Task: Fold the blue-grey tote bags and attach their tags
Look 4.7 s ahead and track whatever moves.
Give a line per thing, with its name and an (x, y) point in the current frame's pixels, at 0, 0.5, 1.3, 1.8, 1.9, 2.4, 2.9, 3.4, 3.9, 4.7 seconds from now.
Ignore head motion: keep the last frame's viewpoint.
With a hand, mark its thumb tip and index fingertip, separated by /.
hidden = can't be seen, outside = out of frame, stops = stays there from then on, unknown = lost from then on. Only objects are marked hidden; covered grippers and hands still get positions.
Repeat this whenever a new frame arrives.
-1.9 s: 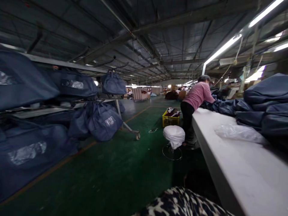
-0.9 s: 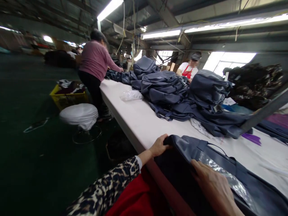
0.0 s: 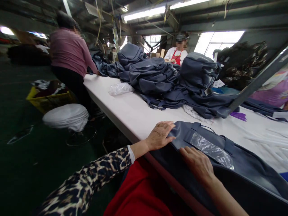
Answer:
blue-grey tote bag: (212, 161) (219, 163) (207, 153) (210, 157) (207, 156) (208, 160) (209, 168) (205, 158) (198, 155) (204, 154)
left hand: (174, 141)/(175, 131) (181, 140)/(180, 141) (211, 174)/(231, 174) (210, 177)/(232, 182) (204, 175)/(226, 185) (178, 145)/(189, 147) (160, 151)/(170, 149) (164, 147)/(171, 139) (159, 145)/(158, 139) (158, 142)/(159, 141)
right hand: (185, 154)/(182, 155) (199, 188)/(189, 174) (216, 204)/(204, 185) (276, 215)/outside outside outside outside (207, 174)/(195, 161) (187, 162)/(186, 146) (174, 173)/(166, 166)

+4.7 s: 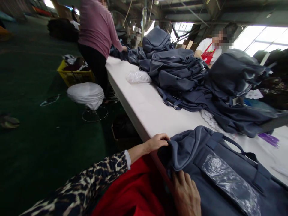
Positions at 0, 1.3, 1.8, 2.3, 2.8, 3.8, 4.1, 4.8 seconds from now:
blue-grey tote bag: (225, 177) (224, 180) (224, 178) (221, 176) (219, 174) (213, 170) (212, 165) (221, 185)
left hand: (170, 144)/(171, 143) (181, 132)/(177, 132) (173, 142)/(173, 137) (175, 137)/(172, 132) (167, 144)/(164, 139) (168, 136)/(162, 134) (167, 129)/(164, 126) (183, 154)/(189, 142)
right hand: (179, 182)/(171, 171) (175, 179)/(177, 164) (171, 174)/(171, 164) (168, 170)/(177, 148) (167, 170)/(168, 155) (166, 170)/(169, 152) (165, 162)/(166, 147) (197, 211)/(207, 185)

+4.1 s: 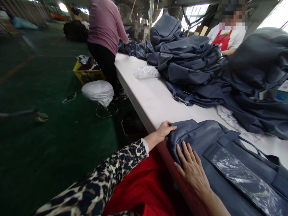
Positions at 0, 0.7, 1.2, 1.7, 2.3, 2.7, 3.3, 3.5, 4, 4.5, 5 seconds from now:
blue-grey tote bag: (232, 171) (242, 194) (236, 190) (234, 180) (246, 179) (242, 174) (236, 173) (229, 169) (232, 172) (225, 168) (227, 166)
left hand: (177, 127)/(174, 124) (195, 155)/(202, 142) (242, 210)/(259, 203) (226, 188)/(244, 189) outside outside outside outside outside outside outside
right hand: (175, 162)/(176, 146) outside/(224, 192) outside outside outside outside outside outside outside outside outside

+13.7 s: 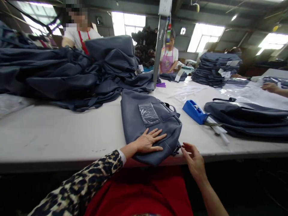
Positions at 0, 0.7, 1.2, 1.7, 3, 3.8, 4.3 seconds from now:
left hand: (163, 150)/(167, 135) (162, 150)/(167, 136) (161, 146)/(165, 135) (160, 145)/(165, 135) (159, 147)/(163, 135) (159, 146)/(164, 135) (164, 144)/(166, 134)
right hand: (183, 149)/(183, 144) (172, 142)/(173, 137) (171, 144)/(172, 145) (170, 145)/(165, 144) (174, 135)/(172, 133) (181, 150)/(179, 153) (176, 155)/(174, 145)

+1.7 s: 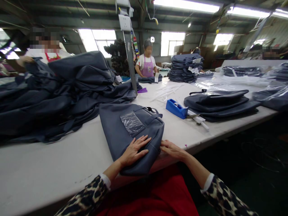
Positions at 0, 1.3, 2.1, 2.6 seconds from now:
right hand: (158, 147)/(154, 148) (162, 135)/(160, 134) (170, 148)/(169, 152) (163, 155)/(159, 146)

